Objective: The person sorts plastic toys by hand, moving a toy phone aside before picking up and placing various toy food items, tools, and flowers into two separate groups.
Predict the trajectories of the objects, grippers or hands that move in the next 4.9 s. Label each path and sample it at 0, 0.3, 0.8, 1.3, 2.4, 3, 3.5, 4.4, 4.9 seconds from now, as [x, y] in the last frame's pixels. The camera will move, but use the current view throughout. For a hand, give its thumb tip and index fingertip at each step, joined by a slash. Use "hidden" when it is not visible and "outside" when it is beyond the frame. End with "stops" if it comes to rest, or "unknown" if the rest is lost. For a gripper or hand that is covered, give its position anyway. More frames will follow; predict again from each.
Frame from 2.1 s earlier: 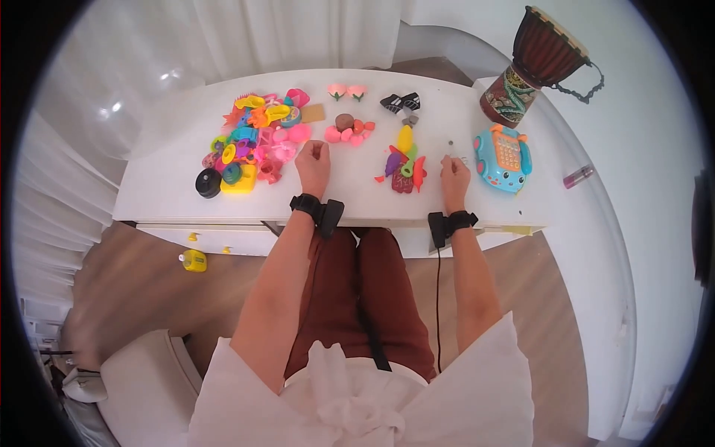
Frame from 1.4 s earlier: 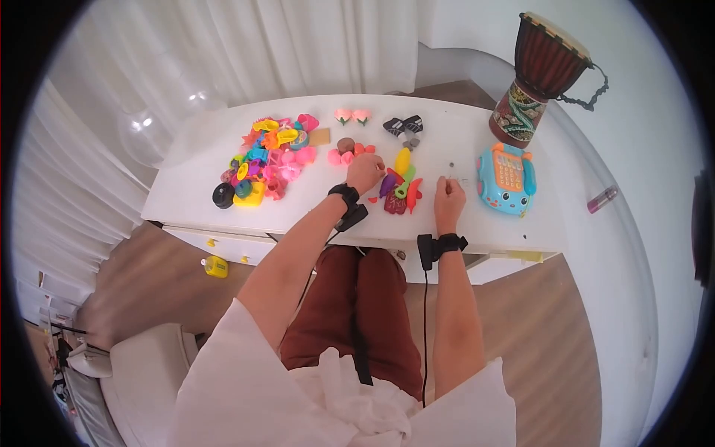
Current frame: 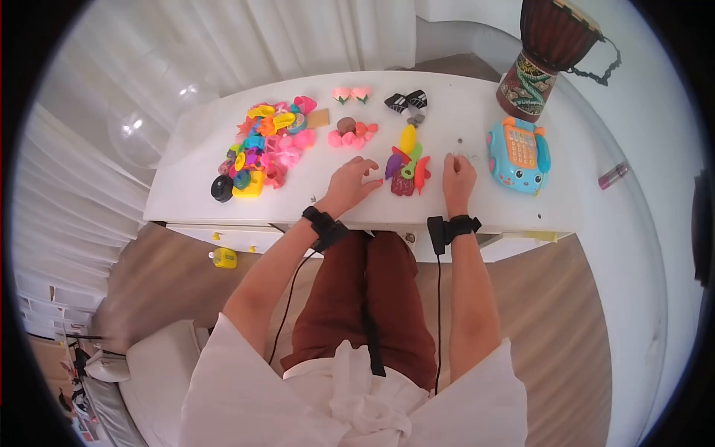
small red toy piece: [380, 182] [368, 161] hidden hidden hidden hidden hidden hidden hidden
red toy chili pepper: [420, 174] [420, 174] [420, 174] [420, 174] [420, 174] [420, 174] [415, 174] [367, 171] [343, 177]
left hand: [378, 181]/[375, 175] [368, 163]/[365, 159] [360, 138]/[360, 135] [364, 153]/[362, 149] [352, 178]/[353, 175] [353, 178]/[353, 176] [353, 180]/[353, 178] [331, 175]/[332, 168] [330, 180]/[334, 169]
right hand: [448, 156]/[450, 165] [448, 156]/[449, 165] [449, 155]/[448, 165] [448, 155]/[448, 166] [447, 159]/[444, 168] [425, 178]/[433, 172] [419, 178]/[428, 172] [367, 187]/[375, 186] [342, 189]/[352, 187]

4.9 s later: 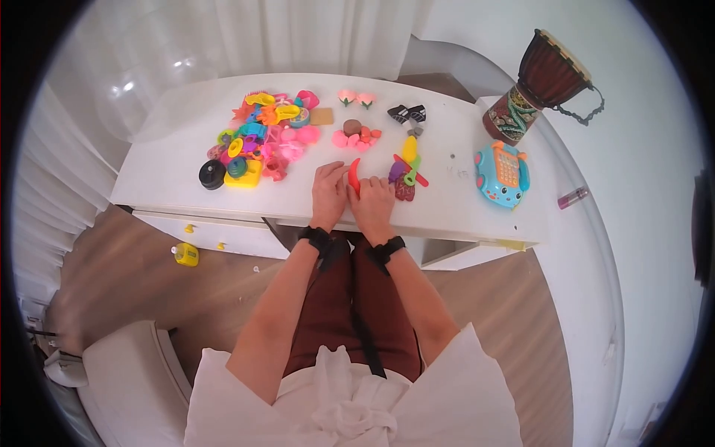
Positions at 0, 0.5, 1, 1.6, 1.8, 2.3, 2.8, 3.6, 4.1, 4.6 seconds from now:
dark purple toy grapes: [403, 191] [403, 191] [403, 189] [379, 187] [340, 185] [336, 181] [343, 181] stops
left hand: [341, 178]/[347, 168] [346, 178]/[347, 171] [352, 181]/[351, 172] [327, 172]/[328, 164] [312, 169]/[317, 161] [316, 168]/[320, 162] [334, 178]/[334, 171] [338, 176]/[337, 169] [334, 176]/[335, 169] [332, 176]/[333, 170]
right hand: [351, 188]/[361, 188] [394, 198]/[414, 187] [394, 197]/[413, 186] [372, 202]/[388, 189] [338, 202]/[349, 186] [339, 195]/[348, 186] [364, 190]/[369, 176] [368, 188]/[372, 176] [405, 174]/[413, 166] [409, 150]/[421, 144]

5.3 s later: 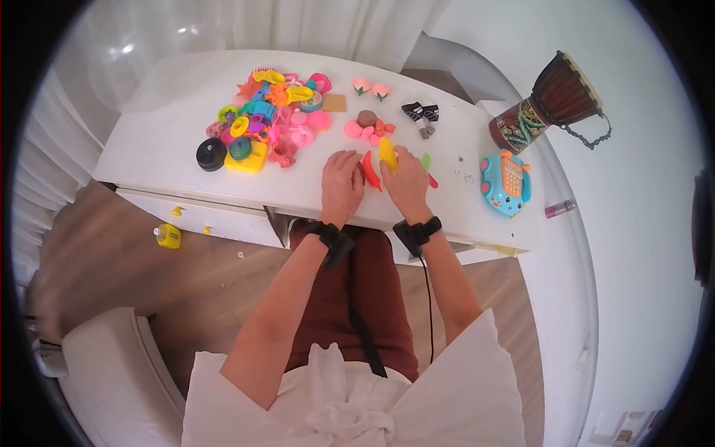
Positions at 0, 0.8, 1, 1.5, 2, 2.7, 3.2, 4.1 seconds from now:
yellow toy corn: [387, 153] [378, 166] stops
purple toy eggplant: [414, 172] [414, 172] [414, 172] [414, 172] [414, 171] [404, 165] [397, 164] [393, 167]
right hand: [383, 163]/[395, 153] [388, 167]/[390, 166] [390, 168]/[392, 165] [419, 167]/[423, 160] [407, 172]/[422, 165] [404, 174]/[412, 168] [399, 171]/[405, 171] [401, 169]/[401, 166]

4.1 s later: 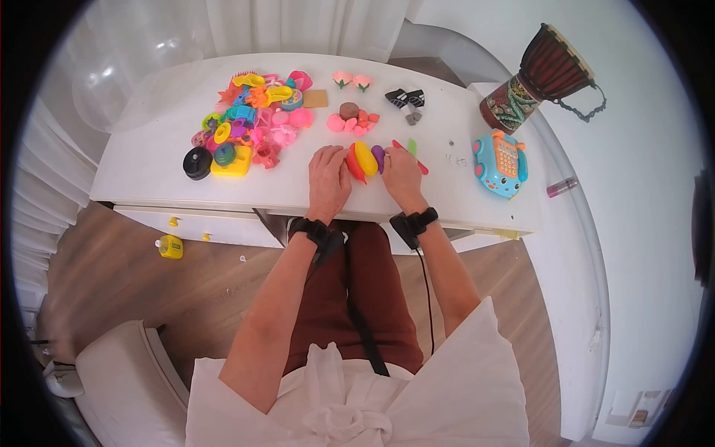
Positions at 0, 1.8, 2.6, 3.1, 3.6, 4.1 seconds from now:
green toy utensil: [412, 149] [396, 161] [390, 160] [390, 166] stops
right hand: [386, 158]/[387, 155] [396, 174]/[406, 167] [394, 174]/[401, 167] [421, 169]/[425, 165] [402, 170]/[410, 171] [395, 174]/[403, 174]

